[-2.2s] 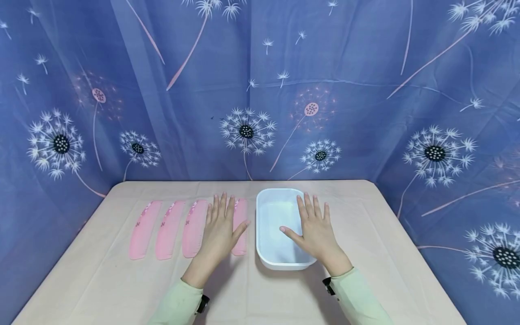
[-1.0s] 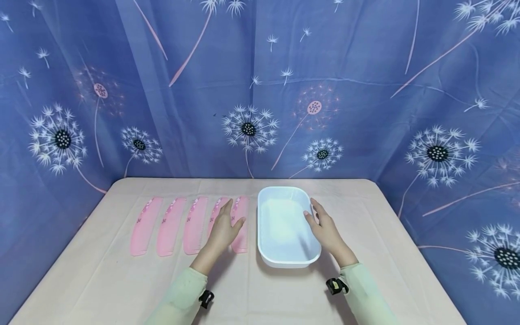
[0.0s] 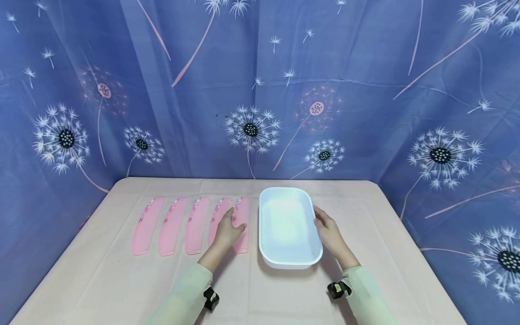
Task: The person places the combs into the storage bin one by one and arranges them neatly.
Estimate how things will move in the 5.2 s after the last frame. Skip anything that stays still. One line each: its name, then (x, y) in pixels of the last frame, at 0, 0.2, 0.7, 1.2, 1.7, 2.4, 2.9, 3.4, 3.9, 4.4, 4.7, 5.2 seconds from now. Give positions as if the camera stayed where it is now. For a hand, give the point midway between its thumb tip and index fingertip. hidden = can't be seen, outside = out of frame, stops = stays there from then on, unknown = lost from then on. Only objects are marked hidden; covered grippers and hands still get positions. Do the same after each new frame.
pink plastic comb: (241, 225) (241, 225) (241, 225) (241, 225) (241, 225) (243, 224) (243, 225) (242, 225) (243, 219) (242, 212) (244, 207) (255, 205)
left hand: (241, 217) (241, 218) (242, 218) (244, 218) (246, 219) (245, 218) (238, 215) (239, 214) (237, 209) (237, 204) (239, 201) (250, 199)

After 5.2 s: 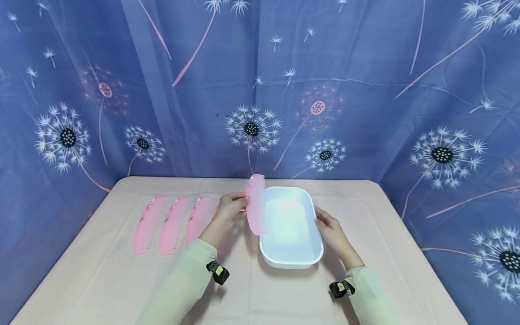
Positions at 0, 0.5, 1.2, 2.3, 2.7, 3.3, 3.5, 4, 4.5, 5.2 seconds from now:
pink plastic comb: (256, 205) (271, 207) (289, 216) (299, 228) (298, 231) stops
left hand: (251, 199) (267, 200) (284, 209) (294, 221) (294, 224) (294, 226) (293, 227) (293, 221) (286, 212) (268, 200)

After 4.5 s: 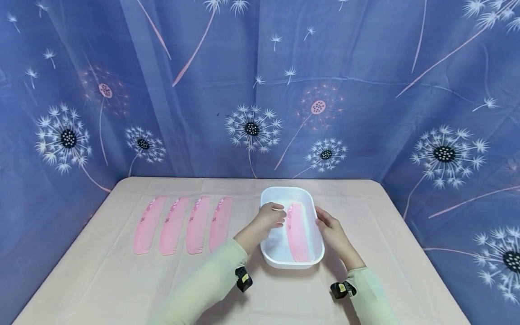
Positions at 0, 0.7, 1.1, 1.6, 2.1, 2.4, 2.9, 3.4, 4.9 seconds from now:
left hand: (287, 212) (269, 200) (256, 196) (241, 194) (227, 197) (221, 199) (218, 205) (219, 209) (227, 216)

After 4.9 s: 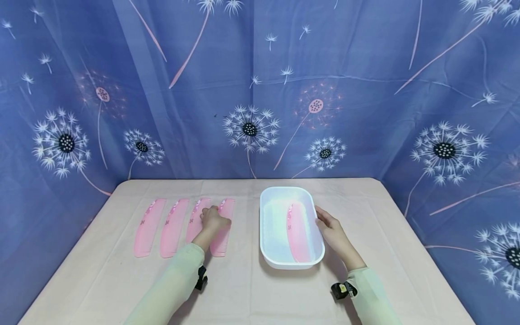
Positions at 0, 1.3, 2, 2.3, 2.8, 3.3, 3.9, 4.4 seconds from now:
pink plastic comb: (221, 227) (229, 228) (233, 223) (237, 217) (250, 215) (269, 215) (285, 221) (292, 224)
left hand: (226, 217) (227, 214) (227, 209) (232, 206) (245, 202) (265, 202) (281, 206) (287, 208)

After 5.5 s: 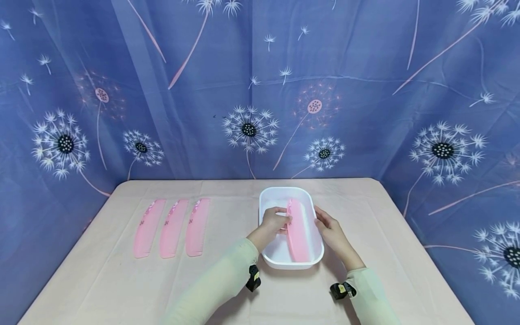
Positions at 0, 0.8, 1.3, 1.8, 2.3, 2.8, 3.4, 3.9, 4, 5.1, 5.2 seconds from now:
left hand: (293, 215) (293, 219) (293, 218) (291, 216) (289, 213) (284, 206) (272, 198) (262, 196) (259, 196) (238, 198) (236, 198)

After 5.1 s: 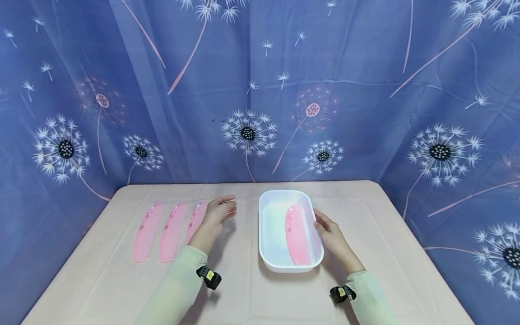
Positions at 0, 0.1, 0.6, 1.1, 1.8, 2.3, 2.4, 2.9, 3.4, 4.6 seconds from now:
left hand: (238, 201) (235, 201) (222, 202) (207, 205) (198, 210) (196, 213) (196, 214) (195, 217) (197, 219) (202, 222)

